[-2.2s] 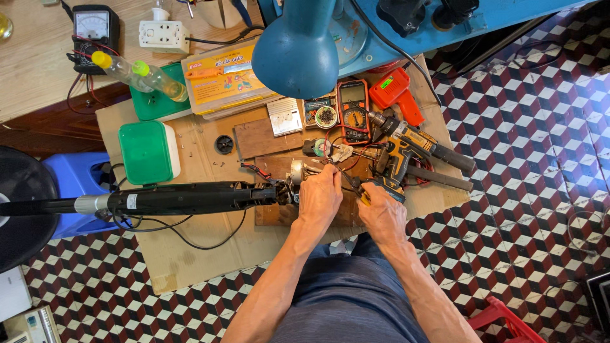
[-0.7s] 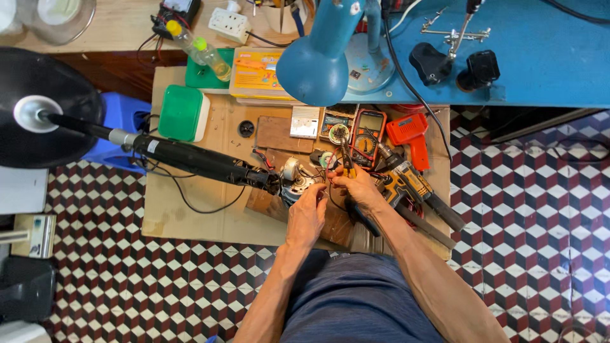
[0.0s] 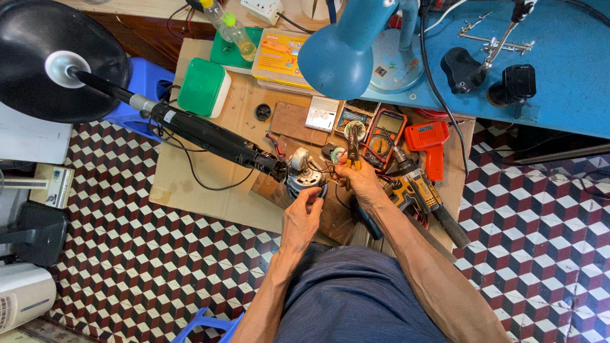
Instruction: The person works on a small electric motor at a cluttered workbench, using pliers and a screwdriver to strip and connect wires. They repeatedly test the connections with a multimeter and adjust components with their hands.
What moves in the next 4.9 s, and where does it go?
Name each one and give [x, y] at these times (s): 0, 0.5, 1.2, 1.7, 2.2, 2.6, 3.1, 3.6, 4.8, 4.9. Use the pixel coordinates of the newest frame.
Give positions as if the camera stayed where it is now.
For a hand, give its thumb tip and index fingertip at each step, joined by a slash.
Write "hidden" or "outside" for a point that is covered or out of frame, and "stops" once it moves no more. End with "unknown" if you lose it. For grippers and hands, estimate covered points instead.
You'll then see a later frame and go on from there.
yellow-handled pliers: [354, 156] [351, 153] [355, 168] [358, 172] [358, 167] [361, 167] [354, 168] [350, 163] [355, 161] [357, 169]
small black capacitor with wires: [337, 178] [333, 177] [336, 190] [335, 188] [334, 187] [336, 184] [333, 183] [331, 185] stops
left hand: [320, 200]/[317, 190] [326, 203]/[323, 192] [335, 202]/[335, 198] [321, 186]/[327, 186] [323, 186]/[327, 185] [324, 185]/[329, 186] [324, 184]/[329, 184] [327, 189]/[330, 192] [318, 188]/[327, 188] [319, 187]/[326, 188]
right hand: [338, 168]/[341, 161] [333, 168]/[335, 162] [337, 181]/[342, 173] [339, 184]/[344, 176] [338, 180]/[344, 172] [341, 172]/[343, 167] [342, 171]/[346, 167] [336, 175]/[337, 169] [341, 171]/[342, 169] [340, 181]/[341, 180]

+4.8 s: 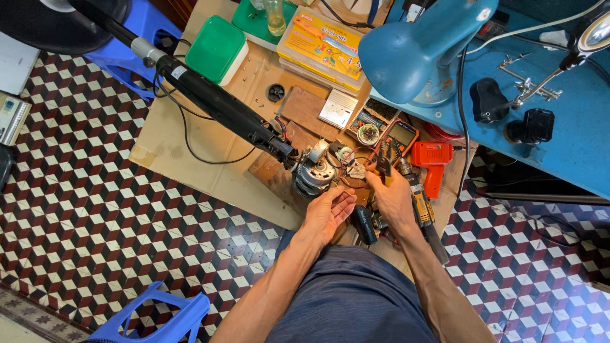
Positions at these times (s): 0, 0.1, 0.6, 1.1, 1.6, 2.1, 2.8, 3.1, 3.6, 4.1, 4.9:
yellow-handled pliers: [384, 169] [386, 177] [375, 186] [380, 194] [345, 207] [347, 206] [346, 201] [349, 199] [341, 204] stops
left hand: [338, 187]/[345, 189] [338, 187]/[344, 189] [340, 189]/[345, 190] [344, 195]/[352, 188] [341, 184]/[343, 181] [340, 184]/[342, 181] [339, 183]/[341, 181] stops
right hand: [369, 175]/[367, 173] [367, 186]/[366, 184] [357, 195]/[360, 190] [358, 195]/[362, 191] [335, 211]/[330, 207] [337, 208]/[337, 204] [339, 201]/[345, 197] [342, 201]/[346, 201] [333, 205]/[352, 200] stops

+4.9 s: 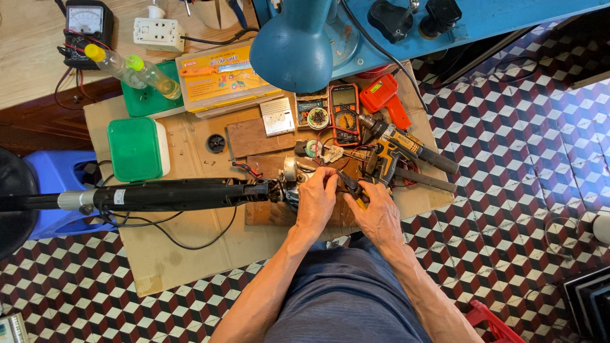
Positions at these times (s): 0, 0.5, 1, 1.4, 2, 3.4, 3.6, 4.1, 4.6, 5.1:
yellow-handled pliers: [356, 191] [355, 192] [356, 193] [357, 192] [355, 194] [433, 163] [397, 183] [371, 169] [359, 155] [359, 155]
left hand: [335, 176]/[334, 173] [334, 175]/[334, 173] [336, 176]/[334, 174] [338, 177]/[335, 172] [336, 177]/[335, 174] [335, 177]/[334, 174] [334, 176]/[333, 172] [338, 179]/[337, 172] [342, 190]/[342, 181] [312, 193]/[316, 181]
right hand: [346, 198]/[359, 183] [347, 199]/[359, 184] [347, 199]/[359, 186] [346, 197]/[354, 195] [347, 198]/[360, 187] [425, 170]/[426, 181] [386, 186]/[385, 194] [372, 174]/[383, 155] [345, 190]/[345, 183] [355, 174]/[354, 175]

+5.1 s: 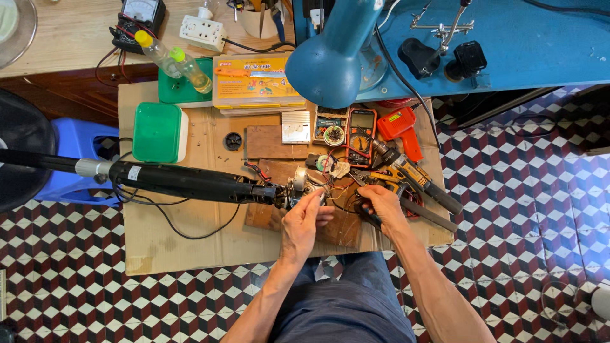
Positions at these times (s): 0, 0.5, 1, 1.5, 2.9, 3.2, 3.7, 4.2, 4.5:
crumpled stained tissue: [340, 169] [340, 169] [340, 169] [341, 160] [301, 140] [260, 119] [284, 107] [279, 116] [279, 116]
small black capacitor with wires: [355, 193] [338, 181] stops
left hand: [316, 197]/[323, 187] [293, 202]/[329, 194] [370, 231]/[356, 203] [363, 225]/[354, 212] [292, 154]/[301, 138] [231, 113]/[243, 113] [211, 53]/[206, 53] outside outside
right hand: [362, 189]/[360, 190] [398, 183]/[373, 187] [405, 207]/[399, 190] [349, 164]/[351, 157] [305, 144]/[297, 124] [233, 100]/[243, 81] [232, 78]/[254, 63] [232, 74]/[252, 63] [237, 83]/[253, 75]

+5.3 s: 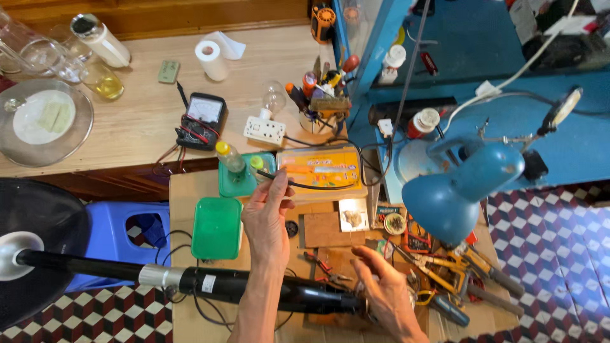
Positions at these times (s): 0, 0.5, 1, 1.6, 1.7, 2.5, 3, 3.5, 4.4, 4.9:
black heat-shrink tube: [305, 186] [364, 291] outside outside outside outside [483, 337] [484, 339] [432, 335] [397, 336]
red-handled scissors: hidden hidden hidden [506, 326] [506, 326] [506, 326] [500, 337] [508, 333] outside outside
yellow and black cordless drill: [473, 266] [473, 266] [473, 266] [472, 275] [468, 270] [459, 267] stops
long flat metal file: [496, 301] [496, 301] [496, 301] [496, 301] [480, 305] [489, 296] stops
left hand: [280, 179]/[284, 176] [342, 284]/[345, 279] [369, 341]/[366, 312] [428, 342]/[412, 314] [441, 342]/[426, 319] [473, 341]/[467, 329] [490, 339]/[483, 331] outside/[481, 338] [439, 333]/[434, 325] [407, 336]/[398, 325]
right hand: [359, 265]/[359, 250] [418, 298]/[406, 287] [453, 311]/[443, 300] [505, 294]/[499, 290] [501, 300]/[495, 296] [483, 309]/[482, 308] outside/[510, 342] outside/[515, 332] outside outside

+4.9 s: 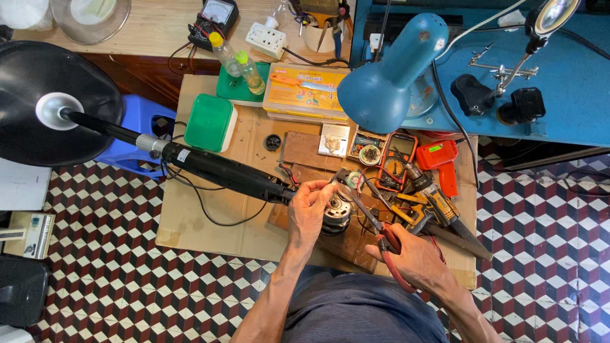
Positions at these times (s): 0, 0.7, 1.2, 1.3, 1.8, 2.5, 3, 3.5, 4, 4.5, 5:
black heat-shrink tube: [324, 189] [324, 184] [318, 184] [317, 183] [318, 187] [309, 199] [309, 206] [309, 210] [309, 213] [312, 219] [310, 220]
red-handled scissors: [383, 235] [367, 222] [363, 219] [363, 219] [361, 221] [370, 227] [363, 228] [362, 231] [364, 235] stops
left hand: [331, 188]/[330, 184] [327, 188]/[328, 184] [325, 187]/[327, 182] [325, 185]/[325, 177] [331, 175]/[330, 174] [305, 168]/[317, 172] [312, 170]/[324, 175] [314, 173]/[330, 176] [307, 171]/[318, 174] [312, 184]/[320, 188] [318, 184]/[327, 189]
right hand: [369, 249]/[385, 242] [353, 238]/[368, 229] [352, 236]/[369, 231] [352, 235]/[370, 229] [350, 236]/[370, 218] [360, 247]/[376, 228] [354, 249]/[373, 228] [356, 253]/[369, 231] [359, 257]/[377, 247] [368, 252]/[380, 238] [368, 253]/[380, 239]

